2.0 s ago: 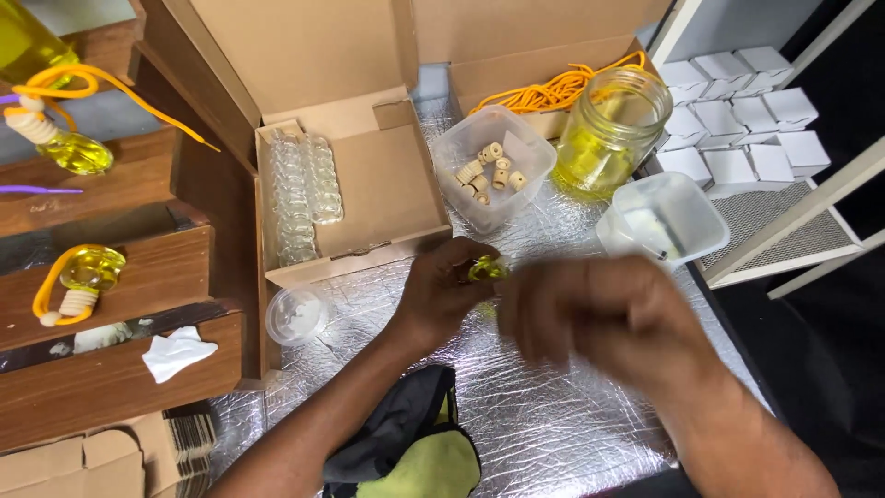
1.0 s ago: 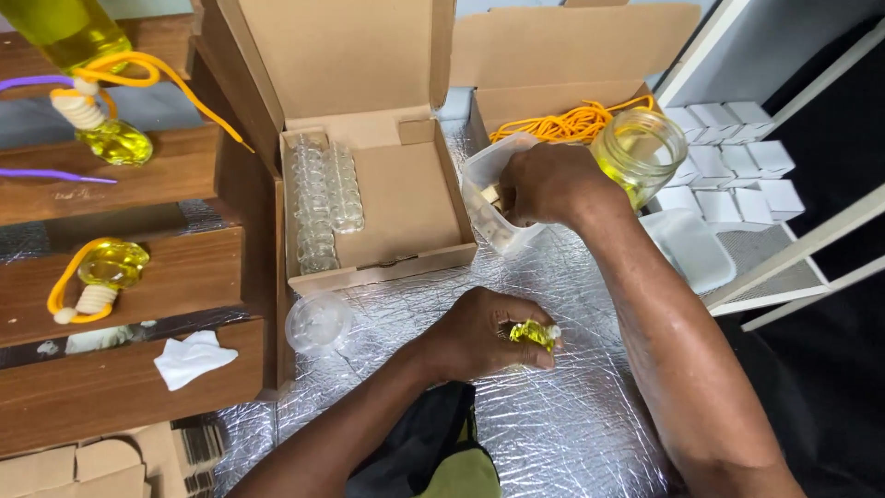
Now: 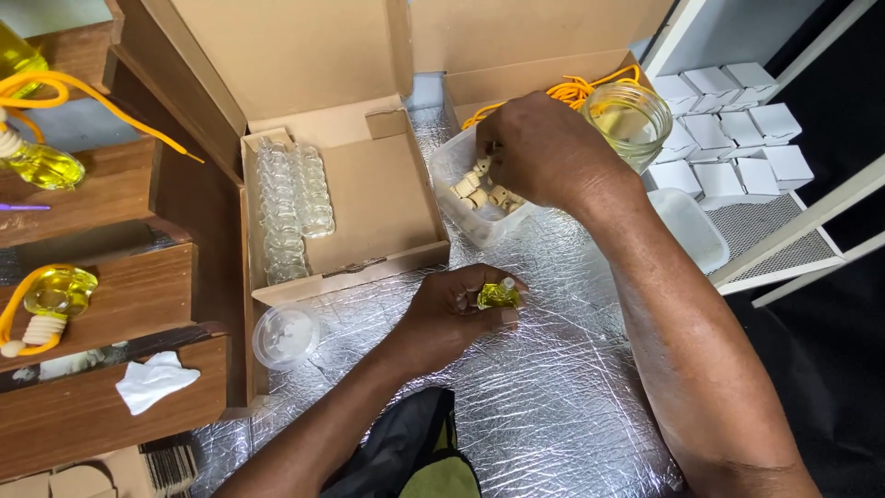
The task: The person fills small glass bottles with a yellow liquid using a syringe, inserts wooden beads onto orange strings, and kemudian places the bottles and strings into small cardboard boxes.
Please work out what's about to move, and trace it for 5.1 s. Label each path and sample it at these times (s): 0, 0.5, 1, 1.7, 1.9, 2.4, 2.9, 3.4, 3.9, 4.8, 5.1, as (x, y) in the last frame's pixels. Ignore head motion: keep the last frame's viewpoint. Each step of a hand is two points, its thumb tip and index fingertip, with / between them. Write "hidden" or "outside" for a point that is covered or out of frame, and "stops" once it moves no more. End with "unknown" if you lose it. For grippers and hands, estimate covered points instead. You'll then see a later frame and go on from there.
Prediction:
small glass bottle of yellow liquid: (498, 295) (490, 281) (455, 258) (480, 281) (484, 284) (504, 305) (507, 313) (474, 301) (459, 302) stops
left hand: (517, 318)/(523, 293) (508, 297)/(513, 274) (477, 266)/(486, 245) (495, 290)/(496, 284) (502, 295)/(504, 285) (521, 329)/(521, 301) (527, 339)/(527, 308) (473, 314)/(484, 287) (465, 331)/(436, 311) (446, 227)/(438, 184) (434, 214)/(435, 182)
right hand: (505, 160)/(486, 157) (482, 207)/(464, 214) (477, 288)/(452, 268) (490, 280)/(480, 260) (491, 288)/(500, 280) (529, 206)/(539, 206) (499, 180)/(497, 187) (489, 200)/(492, 187) (497, 193)/(499, 190) (467, 190)/(435, 187) (447, 191)/(429, 178)

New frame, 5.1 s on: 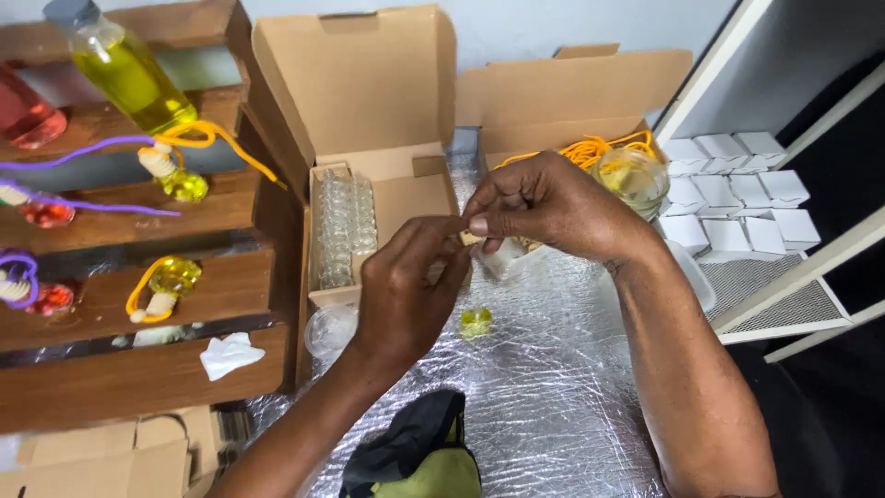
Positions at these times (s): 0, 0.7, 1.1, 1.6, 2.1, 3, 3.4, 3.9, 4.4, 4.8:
ribbed wooden bottle cap: (467, 237) (464, 222) (486, 198) (476, 194) (467, 190) (516, 195) (400, 128) (595, 307) (576, 246) (537, 206)
orange string: hidden hidden hidden hidden (535, 145) (602, 185) (570, 133) (815, 183) (721, 288) (722, 225)
left hand: (463, 247)/(466, 223) (472, 249)/(461, 208) (484, 216)/(488, 182) (464, 211)/(474, 181) (468, 205)/(474, 170) (519, 215)/(516, 174) (402, 132)/(404, 122) (591, 317)/(596, 305) (578, 262)/(585, 229) (548, 228)/(547, 186)
right hand: (474, 231)/(462, 219) (540, 113)/(539, 141) (577, 153)/(555, 147) (522, 183)/(518, 181) (543, 118)/(540, 120) (637, 162)/(635, 162) (762, 163)/(687, 136) outside/(833, 137) (768, 128)/(754, 101) (615, 177)/(614, 174)

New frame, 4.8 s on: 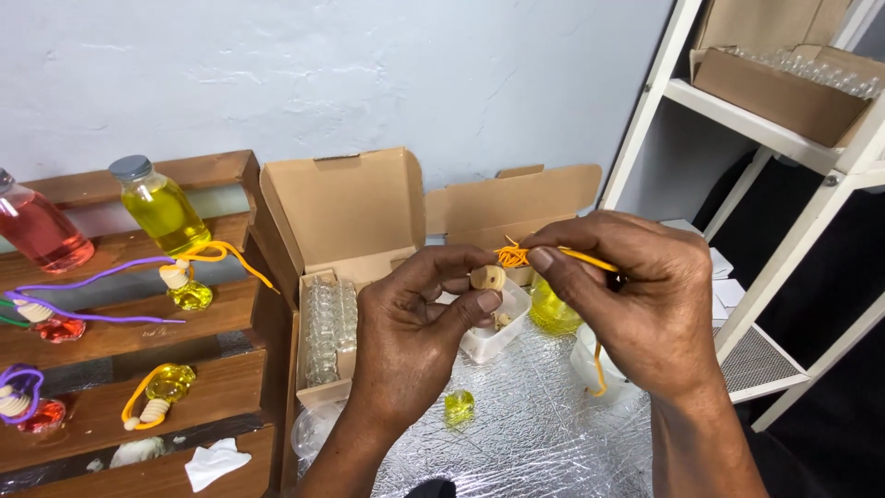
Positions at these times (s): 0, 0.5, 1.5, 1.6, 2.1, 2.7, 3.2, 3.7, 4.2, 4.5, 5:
ribbed wooden bottle cap: (487, 279) (474, 271) (473, 271) (472, 271) (475, 274) (467, 272) (469, 268) (465, 262) (467, 265) (482, 265) (495, 277)
orange string: (608, 277) (568, 294) (575, 375) (578, 376) (567, 368) (511, 350) (501, 344) (496, 343) (497, 344) (508, 343) (509, 347)
left hand: (497, 295)/(491, 264) (489, 287)/(474, 258) (487, 288)/(469, 261) (489, 289)/(467, 262) (491, 292)/(475, 267) (483, 285)/(464, 263) (485, 283)/(471, 251) (478, 281)/(469, 241) (479, 281)/(468, 246) (490, 287)/(477, 241) (508, 292)/(493, 259)
right hand: (532, 251)/(532, 249) (508, 271)/(508, 267) (506, 278)/(491, 260) (508, 276)/(487, 253) (502, 276)/(501, 266) (499, 273)/(488, 265) (494, 266)/(498, 275) (485, 274)/(486, 272) (492, 267)/(492, 271) (502, 258)/(508, 261) (504, 265)/(502, 263)

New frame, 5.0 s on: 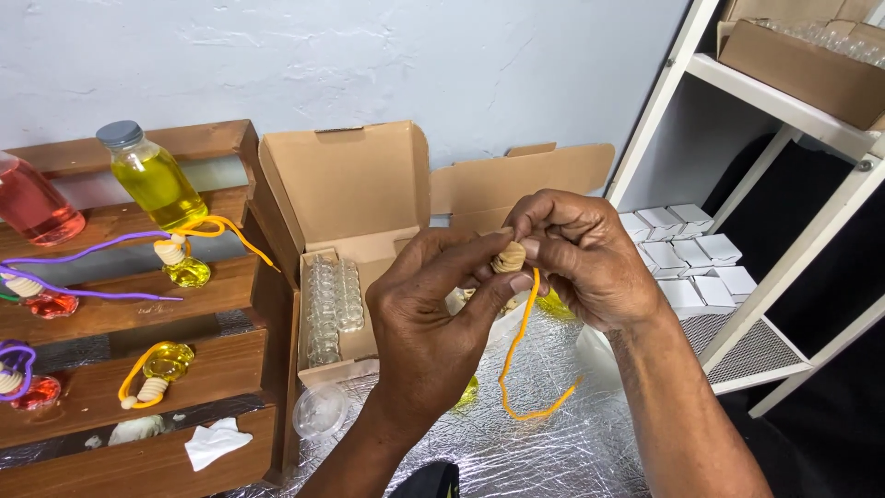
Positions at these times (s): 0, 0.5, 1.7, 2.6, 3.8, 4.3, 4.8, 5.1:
ribbed wooden bottle cap: (509, 256) (482, 240) (503, 250) (511, 244) (604, 184) (514, 228) (455, 232) (447, 230)
orange string: (521, 329) (513, 327) (490, 329) (498, 333) (548, 190) (502, 270) (482, 239) (472, 235)
left hand: (524, 272)/(509, 236) (483, 250)/(486, 217) (477, 246)/(483, 239) (486, 257)/(487, 244) (355, 220)/(349, 227) (496, 261)/(492, 217) (462, 239)/(458, 223) (453, 235)/(448, 223)
right hand: (519, 244)/(516, 242) (500, 250)/(508, 254) (507, 262)/(504, 231) (513, 253)/(507, 238) (605, 188)/(605, 189) (515, 240)/(510, 237) (477, 251)/(452, 242) (472, 253)/(448, 247)

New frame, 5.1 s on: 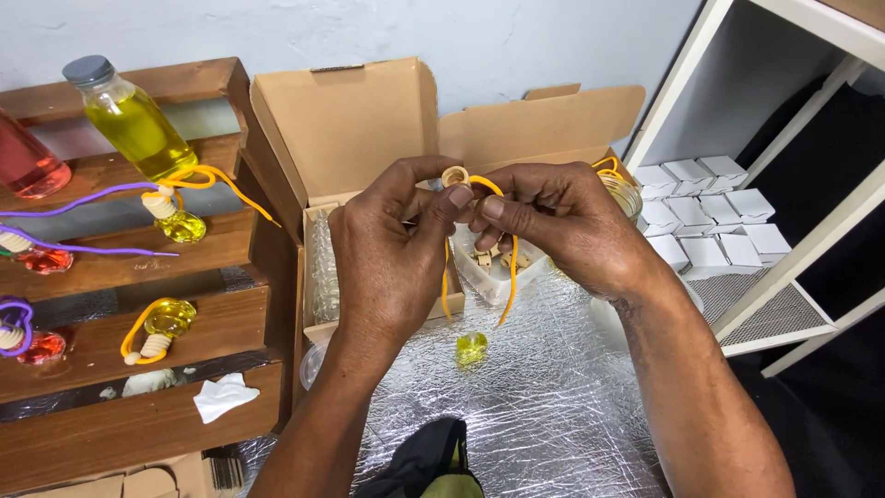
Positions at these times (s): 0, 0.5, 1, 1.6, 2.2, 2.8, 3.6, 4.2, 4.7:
ribbed wooden bottle cap: (455, 178) (471, 183) (480, 180) (483, 184) (475, 181) (446, 176) (348, 152) (369, 142) (386, 157)
orange string: (484, 184) (493, 191) (529, 260) (531, 266) (532, 264) (452, 257) (413, 237) (456, 183) (498, 167)
left hand: (462, 184)/(456, 171) (473, 187)/(476, 163) (471, 201)/(481, 157) (470, 204)/(489, 153) (473, 193)/(480, 152) (451, 188)/(448, 165) (361, 154)/(347, 140) (362, 148)/(370, 131) (386, 156)/(387, 135)
right hand: (484, 205)/(456, 199) (481, 206)/(465, 179) (483, 184)/(464, 191) (483, 185)/(467, 189) (487, 189)/(460, 173) (430, 249)/(408, 242) (425, 281)/(424, 309) (555, 240)/(537, 270) (620, 170)/(602, 186)

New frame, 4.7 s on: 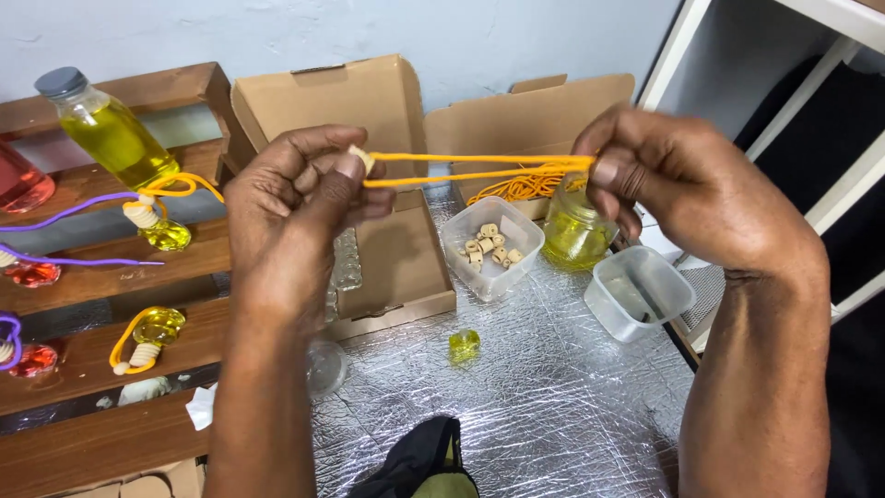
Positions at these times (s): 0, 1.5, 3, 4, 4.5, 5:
ribbed wooden bottle cap: (359, 160) (444, 354) (420, 343) (430, 358) (413, 378) (439, 288)
orange string: (473, 166) (455, 241) (441, 258) (465, 272) (434, 303) (407, 270)
left hand: (358, 160)/(359, 138) (462, 230)/(472, 249) (451, 219)/(475, 232) (430, 292)/(430, 254) (461, 235)/(475, 243) (415, 210)/(426, 232)
right hand: (597, 164)/(580, 181) (517, 200)/(501, 177) (512, 183)/(507, 173) (493, 186)/(502, 207) (469, 211)/(478, 233) (507, 201)/(484, 205)

